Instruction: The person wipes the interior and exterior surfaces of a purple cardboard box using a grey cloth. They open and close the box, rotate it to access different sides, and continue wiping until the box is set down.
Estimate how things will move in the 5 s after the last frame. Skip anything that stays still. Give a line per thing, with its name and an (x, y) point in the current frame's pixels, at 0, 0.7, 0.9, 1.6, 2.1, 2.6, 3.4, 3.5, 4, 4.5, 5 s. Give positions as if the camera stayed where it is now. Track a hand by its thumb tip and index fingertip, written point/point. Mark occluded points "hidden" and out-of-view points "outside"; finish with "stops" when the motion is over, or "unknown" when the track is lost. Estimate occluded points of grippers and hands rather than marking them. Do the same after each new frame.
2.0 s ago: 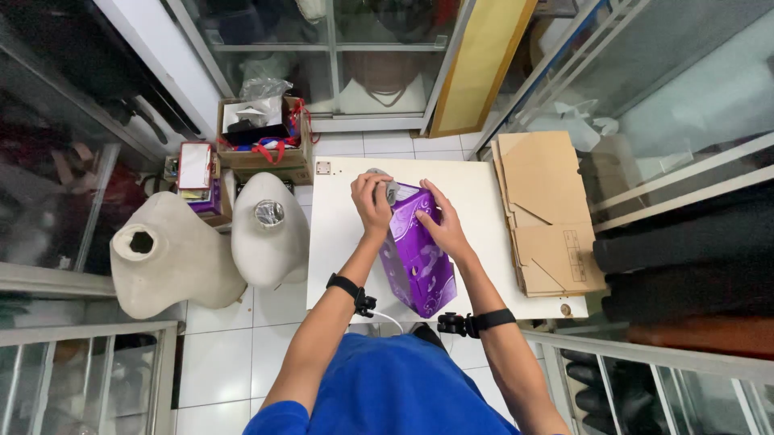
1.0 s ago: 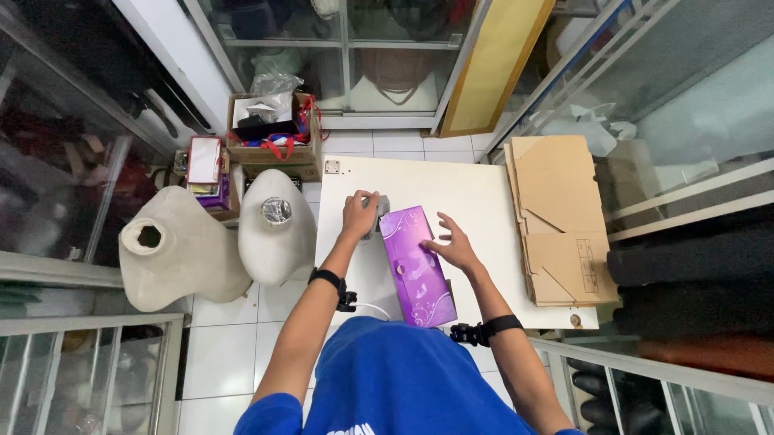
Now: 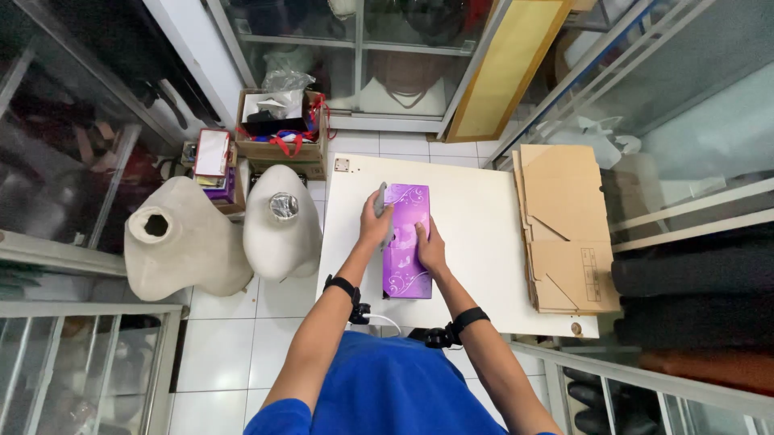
purple cardboard box: (406, 240) (406, 241) (405, 239) (403, 239) (403, 229) (404, 223) (404, 225) (405, 226) (405, 218) stops
grey cloth: (382, 208) (383, 204) (379, 200) (398, 201) (420, 193) (427, 199) (414, 224) (416, 224) (418, 213) (420, 244) (414, 227)
left hand: (391, 206)/(378, 191) (385, 208)/(382, 190) (380, 203)/(378, 183) (391, 205)/(401, 188) (420, 198)/(426, 175) (422, 218)/(428, 196) (411, 267)/(394, 197) (412, 266)/(394, 196) (416, 265)/(391, 195) (404, 273)/(392, 199) (400, 269)/(392, 193)
right hand: (419, 222)/(426, 212) (418, 224)/(429, 213) (418, 223)/(428, 212) (418, 219)/(425, 207) (427, 209)/(428, 199) (433, 211)/(444, 200) (407, 232)/(419, 208) (408, 235)/(420, 210) (427, 200)/(425, 190) (421, 246)/(419, 226) (403, 238)/(404, 214)

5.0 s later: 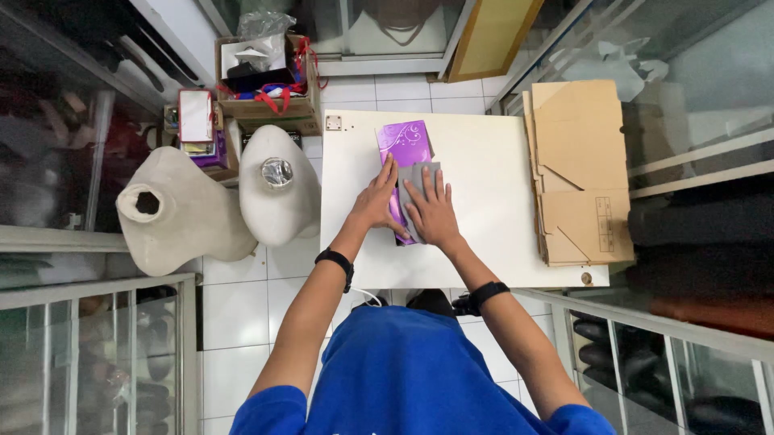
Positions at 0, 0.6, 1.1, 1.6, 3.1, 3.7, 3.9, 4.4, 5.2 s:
purple cardboard box: (409, 182) (409, 184) (427, 176) (431, 166) (445, 189) (430, 190) (416, 194) (412, 194) (406, 194)
grey cloth: (418, 193) (425, 203) (451, 195) (474, 187) (492, 150) (469, 159) (454, 170) (472, 194) (414, 193)
left hand: (406, 239)/(393, 158) (398, 247)/(395, 164) (423, 213)/(400, 170) (449, 233)/(445, 168) (444, 198)/(416, 143) (439, 224)/(397, 144) (433, 213)/(367, 142) (372, 187)/(351, 174) (375, 198)/(371, 172)
right hand: (407, 206)/(407, 180) (413, 212)/(419, 184) (456, 184)/(464, 169) (475, 175)/(476, 161) (495, 153)/(507, 141) (479, 159)/(486, 140) (466, 162)/(471, 141) (485, 190)/(493, 173) (404, 203)/(412, 178)

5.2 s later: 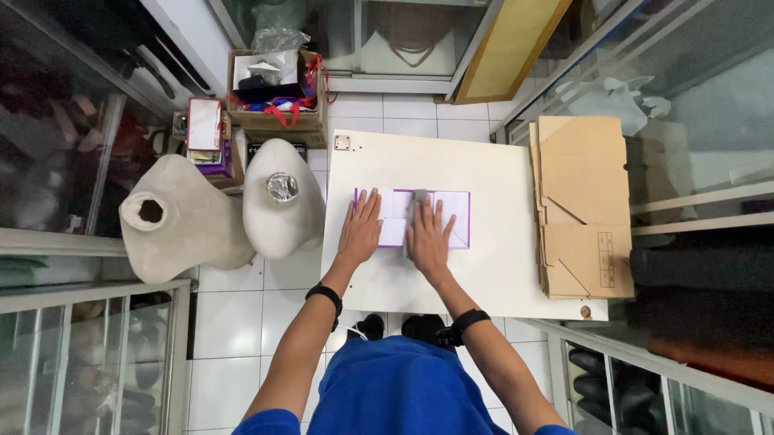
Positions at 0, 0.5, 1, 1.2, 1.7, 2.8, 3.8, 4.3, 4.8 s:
purple cardboard box: (411, 219) (413, 216) (422, 195) (420, 194) (424, 193) (428, 183) (440, 202) (422, 207) (418, 211)
grey cloth: (418, 217) (388, 214) (366, 207) (372, 217) (430, 206) (500, 207) (520, 306) stops
left hand: (380, 221)/(378, 195) (381, 219)/(377, 194) (380, 220)/(360, 194) (370, 222)/(354, 201) (395, 191)/(382, 166) (399, 195)/(381, 165) (387, 223)/(371, 187) (366, 221)/(363, 214) (365, 224)/(363, 211)
right hand: (408, 227)/(417, 203) (390, 227)/(400, 200) (378, 215)/(376, 187) (380, 217)/(377, 192) (435, 228)/(432, 206) (493, 196)/(503, 195) (493, 218)/(500, 213) (482, 242)/(477, 235) (472, 222)/(483, 185)

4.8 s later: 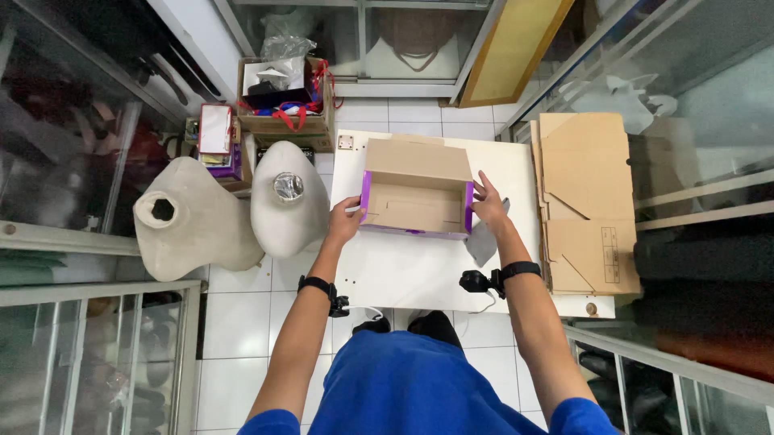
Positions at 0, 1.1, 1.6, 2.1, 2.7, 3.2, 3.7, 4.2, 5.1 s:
left hand: (365, 209)/(363, 197) (361, 207)/(359, 189) (379, 212)/(366, 189) (383, 217)/(366, 188) (386, 210)/(365, 190) (383, 209)/(362, 189) (381, 212)/(362, 187) (375, 212)/(363, 197) (368, 217)/(359, 188)
right hand: (469, 206)/(479, 170) (451, 229)/(451, 201) (438, 234)/(445, 211) (442, 229)/(449, 207) (438, 227)/(442, 218) (436, 224)/(479, 202) (450, 222)/(476, 206) (467, 220)/(478, 212) (469, 226)/(460, 206)

